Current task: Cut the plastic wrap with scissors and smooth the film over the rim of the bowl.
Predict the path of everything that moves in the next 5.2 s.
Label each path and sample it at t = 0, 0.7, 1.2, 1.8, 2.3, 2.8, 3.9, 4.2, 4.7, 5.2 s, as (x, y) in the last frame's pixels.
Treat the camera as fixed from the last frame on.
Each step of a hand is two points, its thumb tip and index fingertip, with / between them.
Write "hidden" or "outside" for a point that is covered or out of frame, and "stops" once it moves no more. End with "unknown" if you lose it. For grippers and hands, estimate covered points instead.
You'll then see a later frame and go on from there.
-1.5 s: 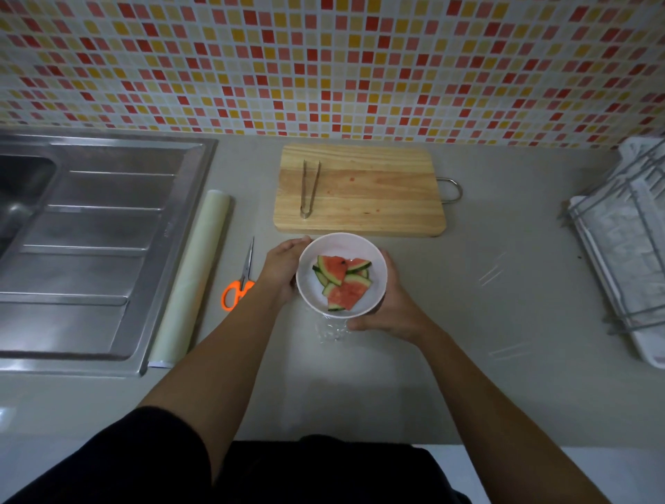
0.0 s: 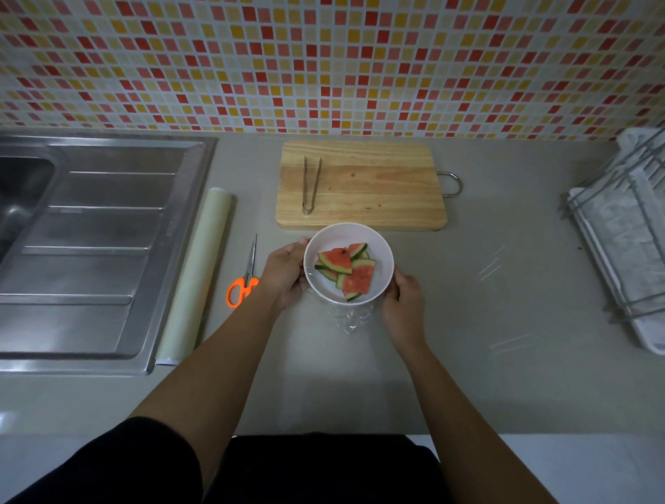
white bowl of watermelon slices with plastic wrap: (348, 264) (352, 264) (356, 259) (352, 250) (351, 249) (353, 249) (349, 258) (347, 259) (345, 258) (342, 255)
left hand: (310, 243)/(323, 251) (311, 281)/(324, 253) (312, 282)/(322, 254) (316, 279)/(318, 251) (317, 279)/(318, 250) (319, 282)/(319, 252) (330, 298)/(301, 242) (333, 301)/(309, 240) (340, 301)/(304, 242) (339, 301)/(309, 245)
right hand: (392, 288)/(383, 272) (359, 312)/(394, 258) (386, 297)/(390, 287) (386, 287)/(384, 281) (410, 280)/(396, 276) (410, 245)/(380, 237) (362, 300)/(365, 246) (364, 306)/(371, 257) (357, 308)/(376, 294) (366, 299)/(366, 302)

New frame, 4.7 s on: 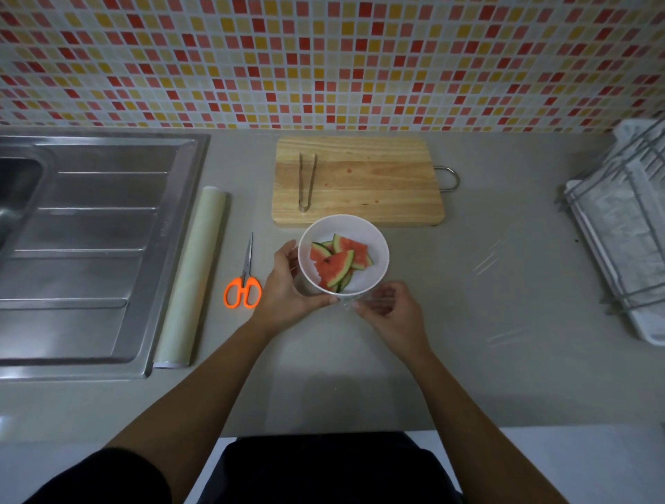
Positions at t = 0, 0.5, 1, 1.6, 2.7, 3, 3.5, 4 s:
left hand: (339, 300)/(301, 240) (338, 300)/(306, 244) (345, 298)/(299, 257) (337, 300)/(298, 257) (287, 263)/(311, 263) (303, 273)/(317, 264) (289, 271)/(299, 267) (292, 278)/(306, 275)
right hand: (356, 306)/(375, 291) (365, 296)/(365, 300) (361, 296)/(357, 291) (354, 305)/(378, 249) (398, 261)/(394, 252) (373, 256)/(368, 250) (365, 296)/(372, 273) (332, 317)/(373, 263)

